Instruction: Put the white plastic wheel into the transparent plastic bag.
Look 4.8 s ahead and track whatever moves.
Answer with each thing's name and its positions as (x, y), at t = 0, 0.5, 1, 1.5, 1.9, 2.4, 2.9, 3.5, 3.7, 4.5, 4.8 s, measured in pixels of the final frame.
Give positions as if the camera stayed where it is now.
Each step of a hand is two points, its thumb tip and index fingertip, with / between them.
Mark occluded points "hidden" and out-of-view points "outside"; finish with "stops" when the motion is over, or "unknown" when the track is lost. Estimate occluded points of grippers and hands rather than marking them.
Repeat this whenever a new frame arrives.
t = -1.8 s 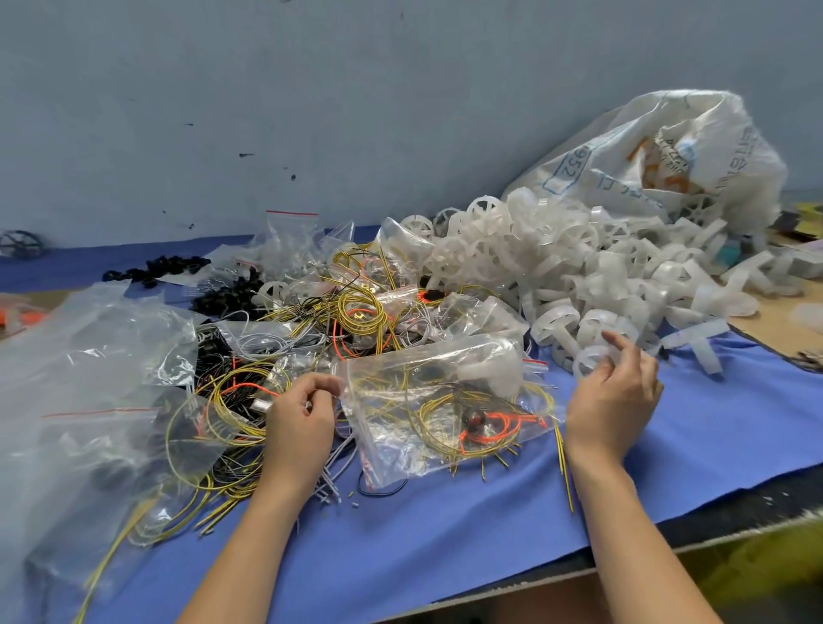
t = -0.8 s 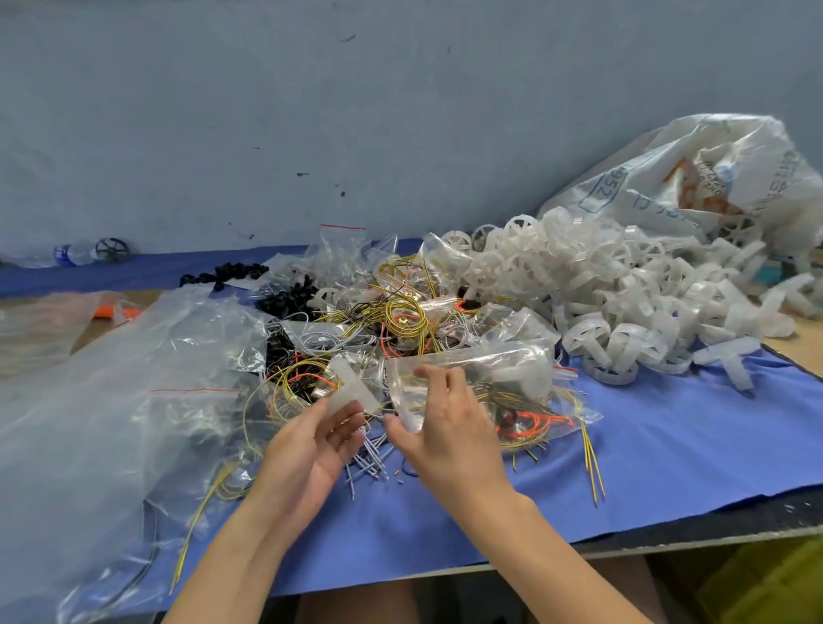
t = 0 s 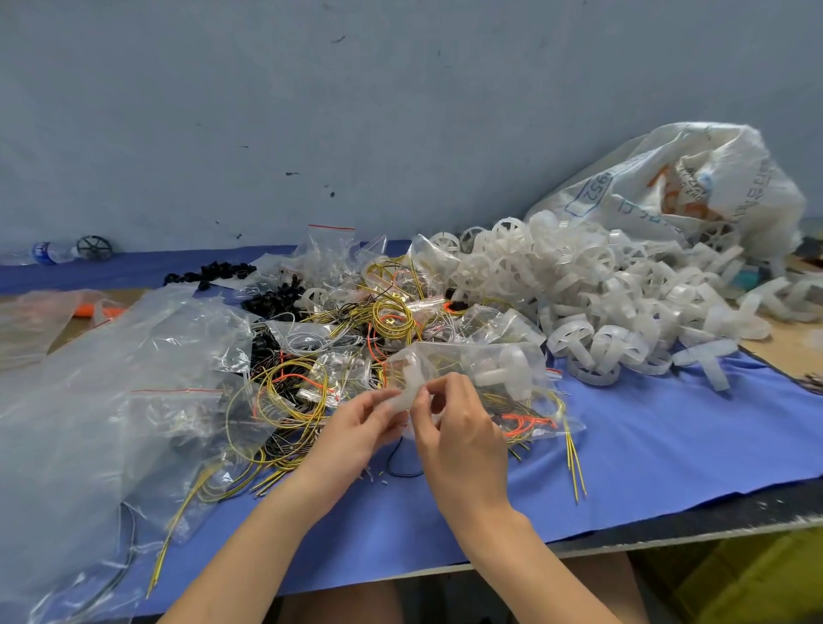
white plastic wheel: (409, 386) (464, 372) (504, 383) (503, 386) (516, 388) (531, 391) stops
transparent zip bag with parts: (486, 390) (503, 383) (506, 395) (498, 398) (498, 400) (507, 397) (499, 386) stops
left hand: (398, 402)/(407, 391) (439, 395)/(448, 402) (446, 375)/(449, 393) (461, 419)/(467, 421) unknown
right hand: (420, 390)/(426, 397) (420, 385)/(429, 391) (430, 394)/(438, 400) (418, 397)/(426, 405) (421, 401)/(426, 406) (442, 380)/(449, 386) (447, 361)/(444, 371) (449, 362)/(447, 371) stops

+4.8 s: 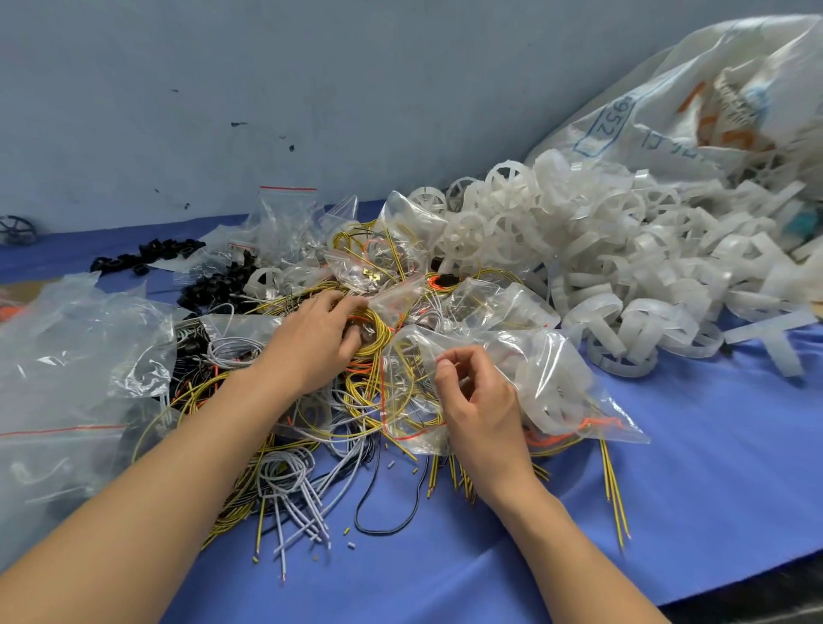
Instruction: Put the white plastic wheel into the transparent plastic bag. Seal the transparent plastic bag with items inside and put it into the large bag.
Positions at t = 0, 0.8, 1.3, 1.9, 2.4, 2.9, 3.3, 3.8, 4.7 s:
transparent zip bag with parts: (512, 391) (511, 394) (506, 393) (522, 390) (465, 315) (480, 308) (535, 281) (533, 284) (536, 333)
small clear bag of metal parts: (396, 302) (396, 302) (396, 302) (396, 302) (396, 302) (396, 302) (396, 302) (394, 301) (537, 120)
left hand: (356, 326)/(363, 298) (419, 268)/(414, 250) (370, 298)/(375, 287) (365, 317)/(371, 292) (363, 224)/(367, 139) (394, 222)/(397, 215) (353, 246)/(367, 241) (384, 299)/(377, 309) (436, 30)/(438, 61)
right hand: (441, 360)/(437, 373) (419, 378)/(419, 382) (427, 371)/(426, 381) (444, 357)/(441, 365) (488, 132)/(495, 159) (499, 134)/(488, 152) (602, 71)/(592, 91) (597, 93)/(586, 106) (581, 196)/(581, 245)

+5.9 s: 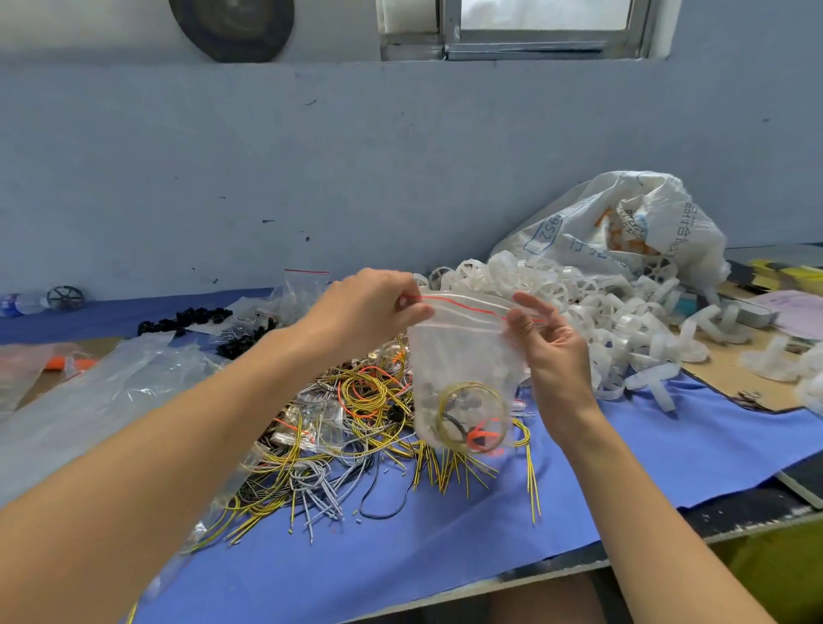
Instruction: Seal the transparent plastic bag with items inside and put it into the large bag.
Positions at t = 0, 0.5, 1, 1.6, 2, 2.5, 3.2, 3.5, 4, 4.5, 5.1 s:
transparent zip bag with parts: (465, 376) (427, 398) (432, 406) (437, 413) (432, 404) (416, 399) (430, 413) (432, 413) (428, 415) (430, 410) (441, 421)
small clear bag of metal parts: (463, 405) (463, 405) (424, 403) (430, 427) (413, 419) stops
left hand: (434, 305)/(416, 304) (378, 318)/(390, 322) (414, 364)/(416, 368) (397, 397)/(400, 419) (398, 356)/(383, 354) (373, 330)/(358, 340) (452, 322)/(441, 325) (438, 324)/(430, 332) (424, 330)/(419, 339) (393, 339)/(386, 347) (404, 331)/(403, 344)
right hand: (510, 310)/(511, 296) (463, 305)/(461, 297) (456, 315)/(448, 309) (451, 317)/(446, 312) (481, 309)/(476, 300) (471, 318)/(460, 323) (462, 320)/(453, 329) (468, 319)/(460, 325) (442, 331)/(437, 336) (461, 325)/(457, 332) (387, 352)/(395, 336)

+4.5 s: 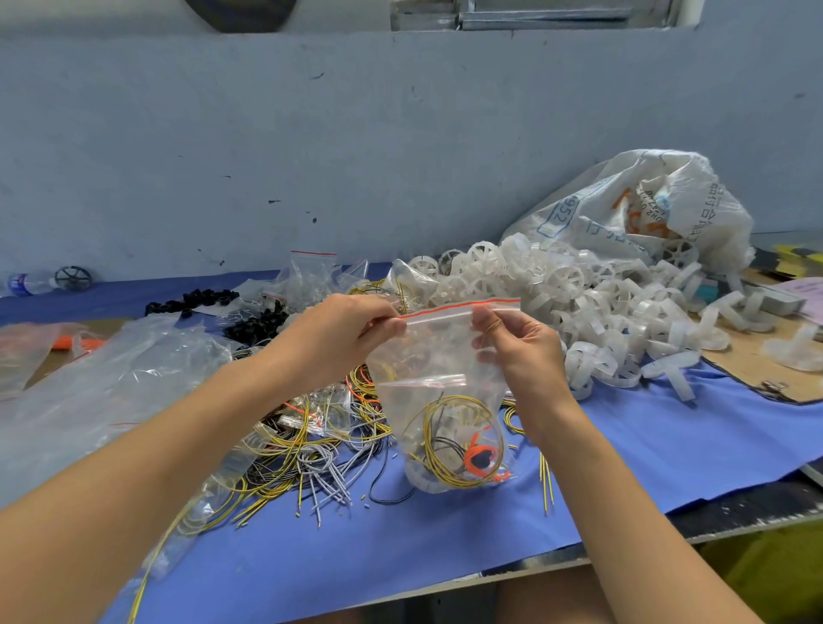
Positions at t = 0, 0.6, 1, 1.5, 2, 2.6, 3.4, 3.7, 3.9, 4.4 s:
transparent zip bag with parts: (444, 396) (462, 408) (457, 412) (449, 407) (439, 393) (544, 311) (746, 345) (747, 335) stops
left hand: (404, 321)/(397, 330) (416, 313)/(414, 327) (407, 315)/(413, 319) (390, 294)/(397, 305) (369, 289)/(376, 299) (494, 216)/(505, 225) (708, 269)/(701, 276) (650, 246)/(663, 249) (507, 232)/(522, 232) (167, 336)/(173, 343)
right hand: (476, 308)/(472, 316) (399, 335)/(406, 318) (403, 322)/(415, 327) (426, 304)/(428, 313) (484, 309)/(482, 315) (621, 251)/(614, 257) (806, 280)/(818, 271) (665, 229)/(650, 224) (519, 221)/(508, 215) (214, 330)/(216, 322)

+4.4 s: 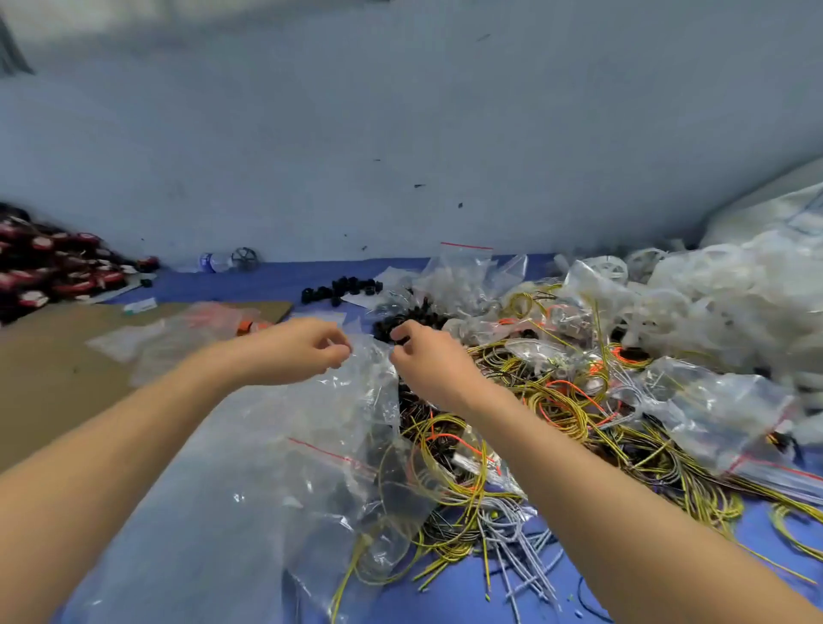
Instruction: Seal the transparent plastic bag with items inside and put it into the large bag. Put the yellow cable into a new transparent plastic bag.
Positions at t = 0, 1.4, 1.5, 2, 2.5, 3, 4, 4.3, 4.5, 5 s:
new transparent zip bag: (328, 412) (574, 369) (649, 353) outside outside (793, 468) (684, 523) (680, 498) (672, 480) (717, 574)
left hand: (352, 349)/(355, 355) (448, 380)/(469, 339) (501, 374)/(504, 353) (812, 411)/(723, 362) (763, 436)/(776, 453) (697, 349)/(679, 355) (674, 352)/(683, 360) (736, 316)/(710, 348) (726, 300)/(701, 305) (723, 524)/(707, 470)
right hand: (397, 346)/(394, 333) (636, 322)/(606, 329) (682, 352)/(657, 354) (762, 479)/(743, 466) (697, 473)/(681, 486) (772, 300)/(742, 302) (775, 371)/(754, 392) (753, 377)/(746, 401) (804, 377)/(789, 418) (713, 476)/(698, 436)

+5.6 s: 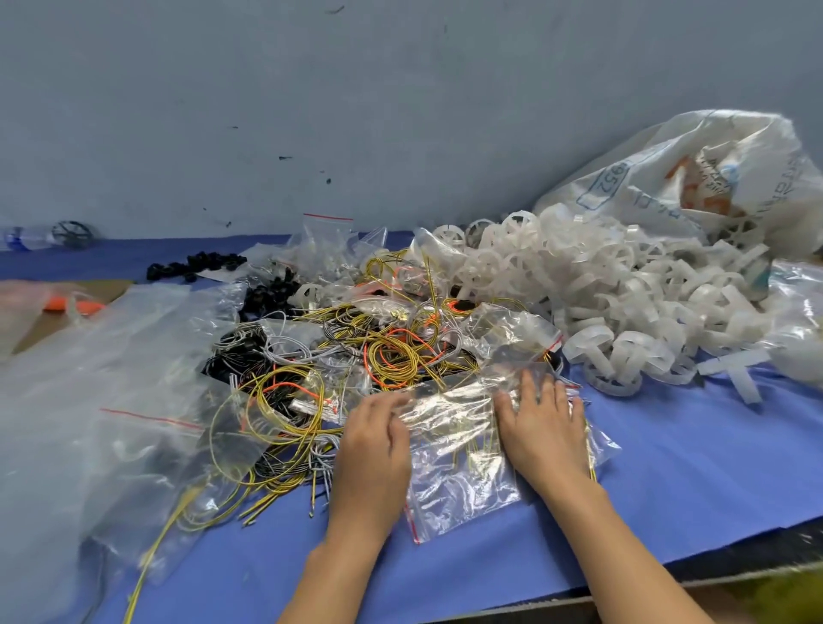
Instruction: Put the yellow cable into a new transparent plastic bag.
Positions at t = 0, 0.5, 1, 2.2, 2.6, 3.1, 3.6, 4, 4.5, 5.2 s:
new transparent zip bag: (489, 453) (487, 444) (505, 433) (524, 422) (536, 415) (549, 406) (543, 401) (518, 393) (524, 371) (575, 390)
coiled yellow cable: (395, 359) (395, 359) (395, 359) (395, 359) (394, 360) (397, 344) (381, 349) (417, 394) (423, 370) hidden
left hand: (395, 415)/(411, 397) (368, 422)/(390, 403) (386, 424)/(394, 378) (306, 393)/(314, 374) (388, 364)/(393, 353) (384, 351)/(387, 349) (376, 353)/(390, 366) (401, 377)/(408, 398) (443, 379)/(463, 395) (474, 345)/(501, 350)
right hand: (503, 390)/(529, 366) (524, 389)/(545, 355) (392, 420)/(396, 385) (444, 394)/(432, 381) (458, 382)/(448, 371) (470, 370)/(461, 357) (465, 370)/(454, 358) (441, 372)/(432, 360) (433, 371)/(414, 358) (461, 355)/(454, 318)

